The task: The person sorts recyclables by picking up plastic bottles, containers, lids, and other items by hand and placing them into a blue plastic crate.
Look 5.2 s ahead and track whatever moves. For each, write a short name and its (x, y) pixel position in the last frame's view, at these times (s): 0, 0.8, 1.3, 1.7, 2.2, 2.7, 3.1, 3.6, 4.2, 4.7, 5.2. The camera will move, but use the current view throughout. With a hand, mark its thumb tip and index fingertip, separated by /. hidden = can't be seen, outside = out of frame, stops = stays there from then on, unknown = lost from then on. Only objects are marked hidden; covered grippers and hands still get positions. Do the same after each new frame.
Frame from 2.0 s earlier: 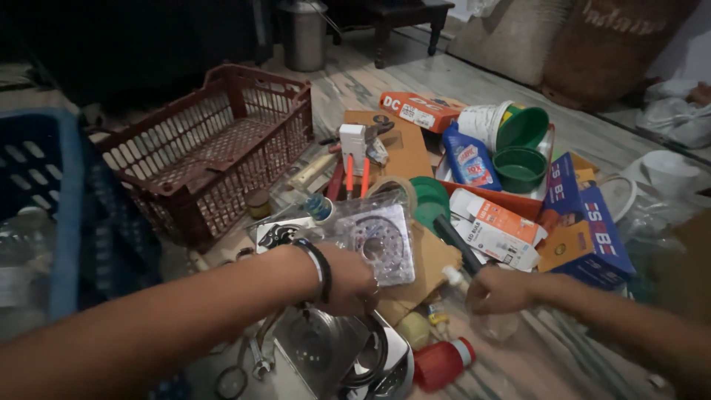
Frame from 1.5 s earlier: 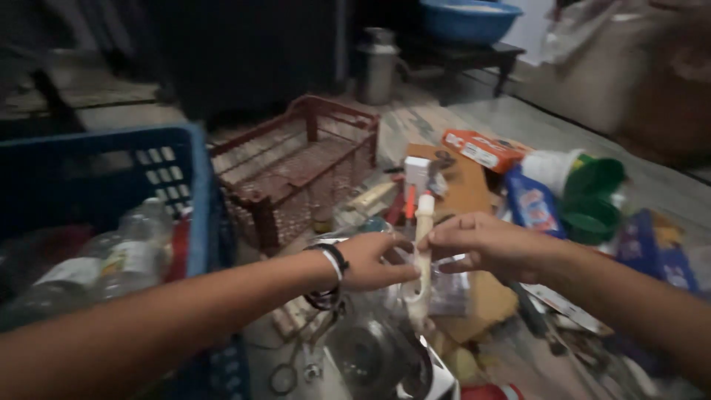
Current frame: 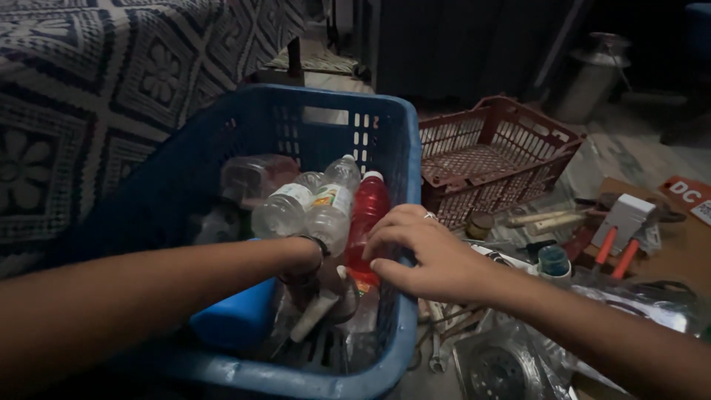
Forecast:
small red ribbed bottle: outside outside outside outside outside outside (621, 301) (464, 178) (367, 259) (377, 268) (381, 281)
left hand: (343, 293)/(337, 283) (391, 225)/(389, 222) (512, 240)/(498, 239) outside/(702, 396) outside (629, 384)/(620, 375) (567, 303)/(613, 254) (452, 216)/(436, 170) (374, 274)/(369, 237) (373, 271)/(368, 236) (551, 228)/(562, 207)
right hand: (382, 271)/(373, 262) (472, 264)/(459, 220) (600, 325)/(573, 287) outside outside outside (645, 307)/(612, 299) (494, 155)/(476, 157) (410, 211)/(397, 185) (432, 220)/(417, 200) (626, 301)/(604, 288)

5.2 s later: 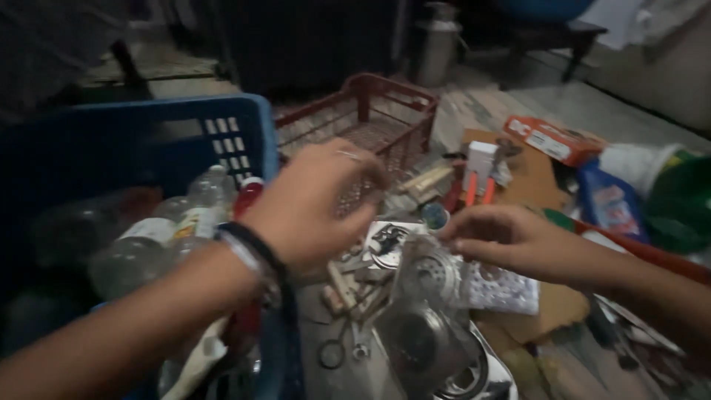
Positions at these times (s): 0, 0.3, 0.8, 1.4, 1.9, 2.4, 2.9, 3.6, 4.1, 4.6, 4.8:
yellow ball: (523, 368) (523, 368) (528, 362) (554, 338) (446, 204) (208, 231) (206, 295) (192, 311) stops
left hand: (371, 209)/(379, 185) (494, 311)/(500, 298) (496, 334)/(499, 330) (493, 333)/(494, 314) (402, 204)/(412, 195) (215, 222)/(218, 210) (212, 320)/(198, 272) (291, 208)/(290, 183) (579, 286)/(595, 270) outside outside
right hand: (458, 251)/(445, 243) (540, 332)/(534, 319) (531, 384)/(525, 342) (572, 369)/(545, 317) (461, 241)/(444, 171) (212, 263)/(197, 190) (226, 291)/(207, 281) (352, 244)/(338, 223) (621, 312)/(602, 302) outside outside

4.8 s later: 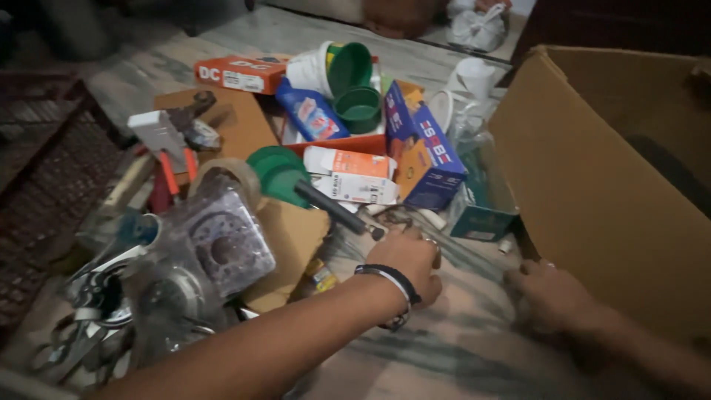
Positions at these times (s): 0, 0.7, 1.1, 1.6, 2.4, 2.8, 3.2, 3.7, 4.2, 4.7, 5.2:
white ball: (531, 314) (454, 280) (411, 261) (190, 208) hidden outside outside outside stops
small yellow glue bottle: (321, 278) (321, 278) (321, 278) (321, 278) (321, 278) (321, 278) (321, 278) (321, 278) (321, 278) (321, 278) (296, 241)
left hand: (433, 282)/(432, 267) (376, 298)/(375, 285) (312, 306)/(315, 292) (155, 280)/(138, 199) unknown
right hand: (518, 317)/(508, 284) (508, 302)/(512, 301) (421, 269)/(419, 233) (217, 200)/(220, 166) unknown

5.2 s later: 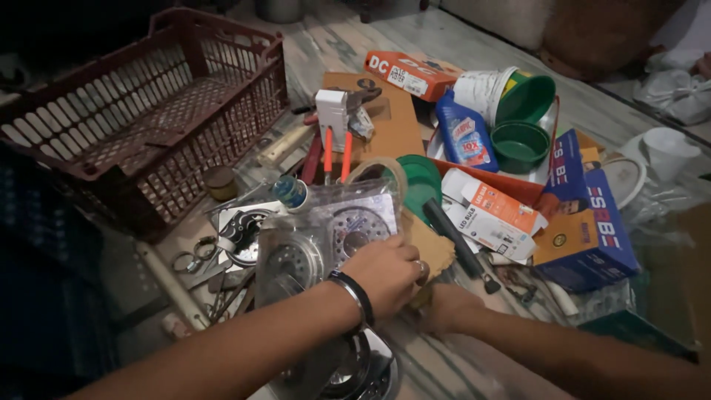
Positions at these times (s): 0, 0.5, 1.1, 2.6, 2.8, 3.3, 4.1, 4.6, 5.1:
small yellow glue bottle: (424, 271) (427, 219) (106, 125) outside stops
dark grey pipe piece: (453, 239) (453, 239) (453, 239) (453, 239) (453, 239) (453, 239) (467, 235) (464, 173) hidden
left hand: (410, 289)/(415, 284) (422, 232)/(409, 197) (83, 117)/(109, 115) outside (65, 172)/(39, 140) (378, 214)/(386, 184) (392, 223)/(400, 198) (381, 220)/(378, 197) (107, 35)/(144, 82)
right hand: (420, 328)/(416, 313) (443, 231)/(443, 232) (83, 138)/(130, 138) outside (177, 202)/(158, 198) (442, 201)/(437, 197) (453, 239)/(467, 237) (440, 181)/(460, 183) (164, 102)/(186, 117)

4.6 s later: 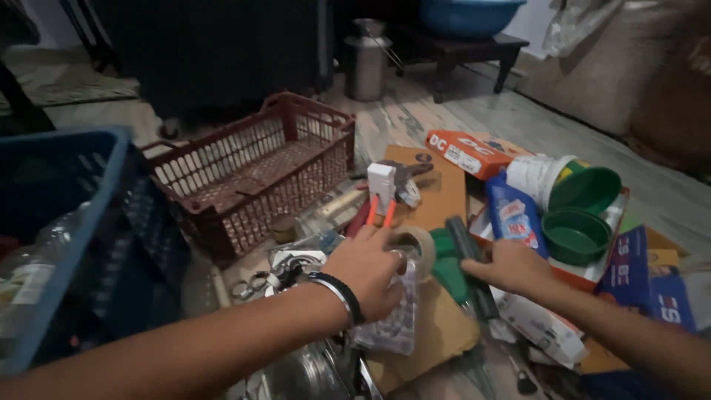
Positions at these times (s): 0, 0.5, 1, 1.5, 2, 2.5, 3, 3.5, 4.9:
dark grey pipe piece: (471, 267) (225, 201) outside outside outside outside stops
left hand: (395, 293)/(397, 273) (234, 167)/(247, 180) outside outside outside (103, 233)/(120, 213) (392, 267)/(397, 257) (460, 283)/(463, 278) (286, 183)/(297, 205)
right hand: (466, 267)/(489, 271) (253, 201)/(264, 204) outside outside outside (251, 244)/(248, 242) (473, 281)/(477, 283) (485, 329)/(485, 317) (324, 201)/(325, 188)

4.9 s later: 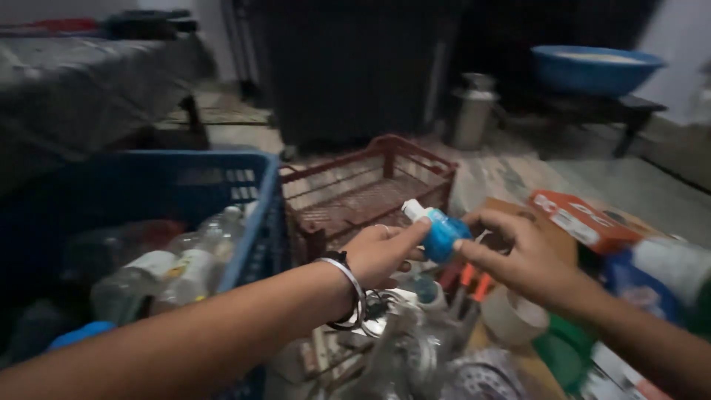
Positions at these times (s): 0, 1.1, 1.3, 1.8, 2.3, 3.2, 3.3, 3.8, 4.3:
small blue bottle with white cap: (438, 231) (145, 337) (147, 342) (138, 355) stops
green plastic lid: (567, 342) (567, 342) (567, 342) (567, 342) (567, 342) (573, 323) (586, 302) (440, 241) (127, 234)
left hand: (421, 225)/(418, 245) (131, 355)/(99, 336) (132, 357)/(104, 337) (273, 223)/(271, 207) (477, 276)/(478, 266) (499, 282)/(501, 280) (494, 276)/(496, 274) (424, 224)/(409, 193) (105, 189)/(107, 181)
right hand: (459, 249)/(455, 236) (137, 330)/(142, 321) (142, 329)/(149, 320) (306, 253)/(302, 232) (539, 286)/(537, 272) (594, 310)/(608, 309) (604, 288)/(621, 288) (471, 223)/(479, 228) (219, 218)/(221, 210)

